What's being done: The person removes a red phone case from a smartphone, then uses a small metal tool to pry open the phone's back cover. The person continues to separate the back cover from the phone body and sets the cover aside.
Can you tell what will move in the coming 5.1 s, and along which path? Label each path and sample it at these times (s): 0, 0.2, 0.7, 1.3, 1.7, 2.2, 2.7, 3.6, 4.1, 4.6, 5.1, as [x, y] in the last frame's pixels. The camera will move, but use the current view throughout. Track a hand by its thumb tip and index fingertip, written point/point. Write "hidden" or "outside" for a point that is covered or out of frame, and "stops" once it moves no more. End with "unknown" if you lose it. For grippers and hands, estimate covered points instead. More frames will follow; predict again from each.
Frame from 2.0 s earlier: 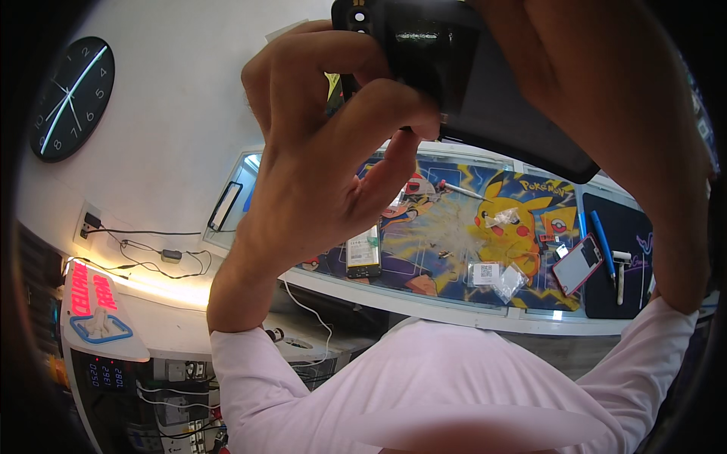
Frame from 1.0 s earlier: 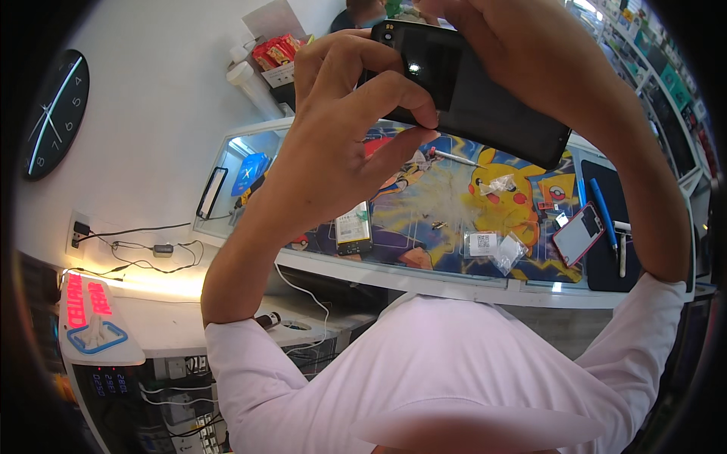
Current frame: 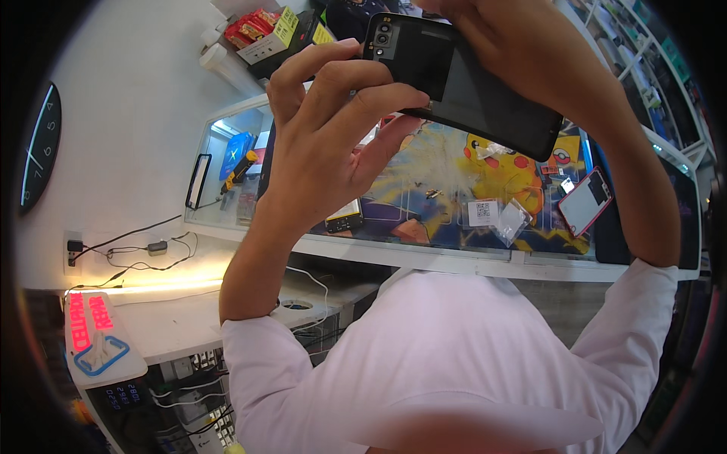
black phone back cover: [460, 82] [463, 131] [454, 165] [444, 157] [432, 127] [401, 132] [412, 147] [430, 131] [442, 146] [402, 111] [403, 124]
left hand: [405, 122]/[414, 108] [419, 162]/[425, 144] [417, 183]/[421, 174] [404, 167]/[402, 156] [380, 134]/[401, 133] [363, 138]/[378, 127] [371, 137]/[379, 124] [377, 132]/[397, 117] [386, 132]/[392, 134] [350, 136]/[354, 147] [354, 142]/[358, 147]
right hand: [448, 0]/outside [425, 82]/[427, 82] [426, 126]/[433, 129] [434, 110]/[438, 100] [435, 79]/[435, 65] [414, 91]/[420, 80] [458, 150]/[446, 156] [448, 127]/[441, 137] [463, 159]/[446, 164] [527, 133]/[502, 134] [450, 167]/[453, 147]

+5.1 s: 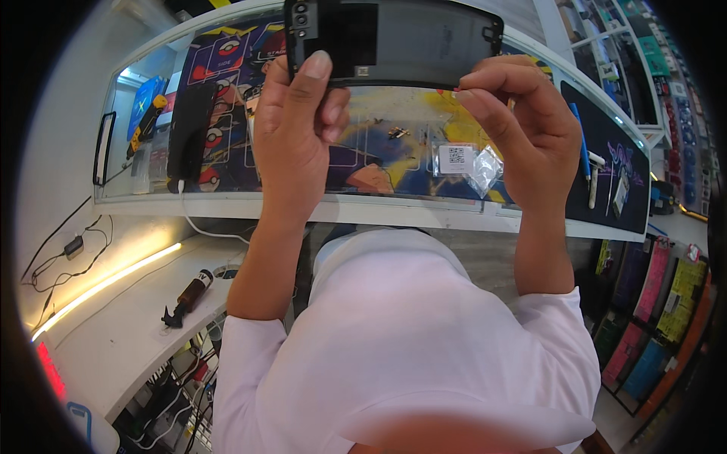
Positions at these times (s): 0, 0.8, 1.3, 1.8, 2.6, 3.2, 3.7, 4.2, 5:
black phone back cover: [394, 41] [363, 54] [369, 41] [389, 27] [376, 21] [371, 18] [365, 18] [358, 20] [418, 80]
tiny thin phone side button: [458, 89] [379, 117] [386, 114] [391, 109] [388, 99] [373, 90] hidden hidden hidden
left hand: [315, 61]/[318, 68] [323, 123]/[313, 99] [320, 132]/[308, 84] [350, 115]/[308, 110] [327, 100]/[301, 97] [323, 91]/[311, 70] [307, 79]/[311, 55] [305, 68]/[294, 76] [348, 110]/[359, 85]
right hand: [463, 109]/[471, 84] [408, 126]/[393, 103] [411, 118]/[399, 100] [414, 114]/[405, 99] [411, 105]/[405, 81] [394, 74]/[409, 35] [392, 81]/[409, 35] [381, 83]/[341, 24] [437, 77]/[379, 60]

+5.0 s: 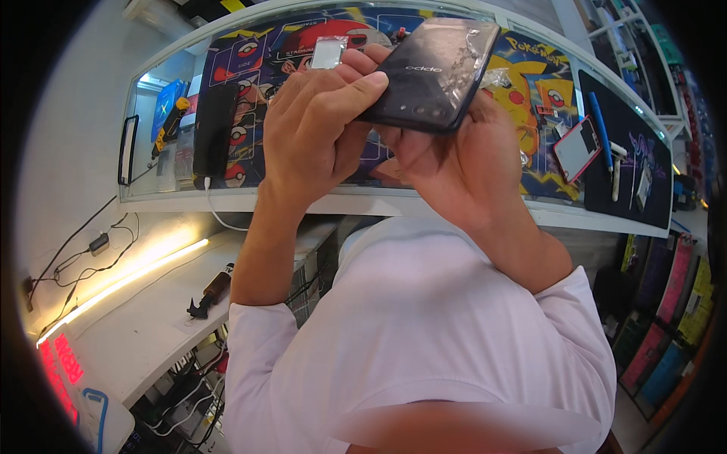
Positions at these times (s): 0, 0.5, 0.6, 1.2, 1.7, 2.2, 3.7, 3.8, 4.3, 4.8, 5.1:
black phone back cover: [432, 72] [320, 39] [307, 45] [321, 58] [313, 53] [313, 51] [301, 56] [305, 53] [365, 33] [416, 11] outside
tiny thin phone side button: hidden hidden hidden hidden hidden hidden hidden hidden [520, 68] [407, 59] [408, 59]
left hand: [366, 104]/[374, 79] [299, 71]/[284, 69] [289, 70]/[280, 65] [302, 76]/[299, 71] [293, 77]/[290, 70] [292, 75]/[291, 74] [285, 74]/[282, 78] [289, 71]/[282, 75] [321, 54]/[314, 61] [356, 58]/[339, 49] [359, 59]/[336, 56]
right hand: [452, 68]/[393, 54] [437, 85]/[381, 74] [442, 99]/[389, 79] [457, 99]/[420, 72] [456, 94]/[416, 68] [462, 91]/[421, 66] [506, 113]/[482, 97] [506, 113]/[486, 95] [531, 83]/[526, 69] [430, 69]/[429, 53] [433, 74]/[433, 55]

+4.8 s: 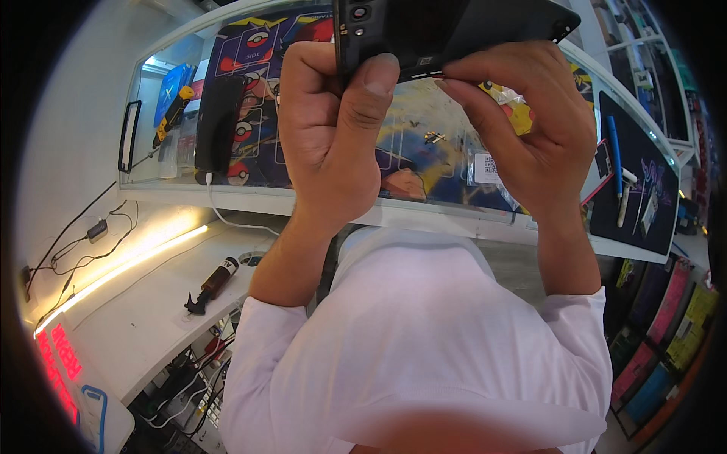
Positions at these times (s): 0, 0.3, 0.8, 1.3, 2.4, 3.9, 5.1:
black phone back cover: [454, 25] [451, 15] [457, 26] [468, 23] [480, 14] [495, 33] [501, 55]
left hand: [380, 72]/[362, 58] [386, 79]/[359, 70] [396, 85]/[369, 76] [390, 65]/[388, 45] [379, 22]/[392, 12] [402, 13]/[391, 29] [404, 29]/[415, 25]
right hand: [459, 89]/[461, 73] [463, 96]/[467, 78] [471, 104]/[459, 86] [471, 74]/[451, 48] [483, 84]/[483, 39] [456, 121]/[434, 103] [414, 87]/[411, 65]

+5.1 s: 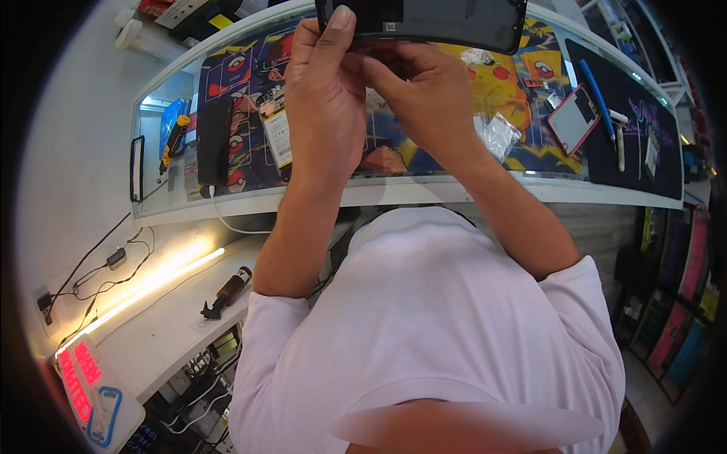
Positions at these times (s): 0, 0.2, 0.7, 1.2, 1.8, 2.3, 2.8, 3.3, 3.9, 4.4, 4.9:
black phone back cover: [420, 16] [419, 7] outside outside outside outside outside outside outside outside outside
tiny thin phone side button: hidden hidden hidden hidden [406, 91] [409, 76] [414, 58] [356, 32] [361, 29] [381, 16] [381, 18]
left hand: [330, 22]/[342, 16] [326, 21]/[341, 19] [291, 11]/[301, 2] [238, 31]/[245, 12] [226, 41]/[232, 19] [213, 52]/[218, 21] [213, 44]/[222, 42] [223, 68]/[226, 27] [235, 59]/[235, 32] [238, 37]/[243, 30] [256, 25]/[261, 25]
right hand: [362, 68]/[358, 51] [355, 70]/[349, 49] [372, 84]/[365, 79] [463, 95]/[431, 69] [418, 106]/[402, 36] [414, 46]/[396, 17] [426, 73]/[417, 31] [408, 32]/[378, 13] [418, 23]/[384, 4] [439, 15]/outside [427, 24]/outside

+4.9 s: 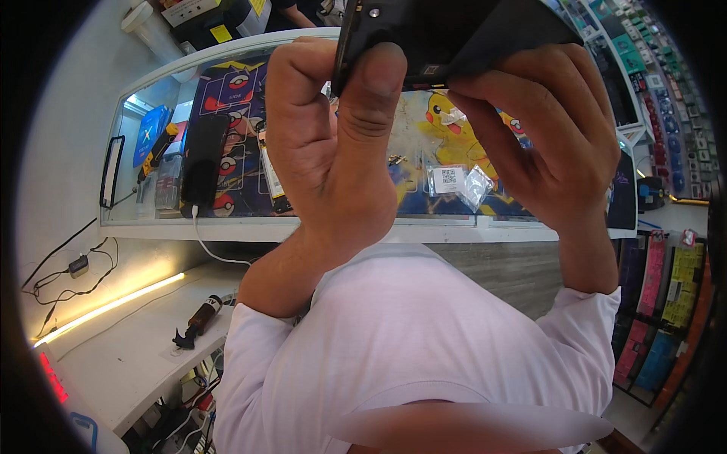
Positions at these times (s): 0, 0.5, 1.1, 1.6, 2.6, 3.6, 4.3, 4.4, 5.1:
black phone back cover: [457, 32] [449, 25] [446, 19] [452, 23] [451, 39] [479, 24] [530, 41] [527, 40] [508, 31]
left hand: [388, 71]/[377, 68] [375, 73]/[377, 56] [350, 59]/[351, 46] [381, 67]/[370, 57] [367, 82]/[366, 70] [330, 51]/[344, 2] [414, 86]/[461, 56] [409, 73]/[458, 55] [419, 71]/[459, 62]
right hand: [467, 98]/[466, 78] [451, 91]/[454, 78] [461, 87]/[460, 65] [486, 101]/[468, 77] [493, 104]/[471, 86] [587, 82]/[543, 75] [617, 95]/[579, 77] [616, 95]/[578, 77] [587, 52]/[545, 53]

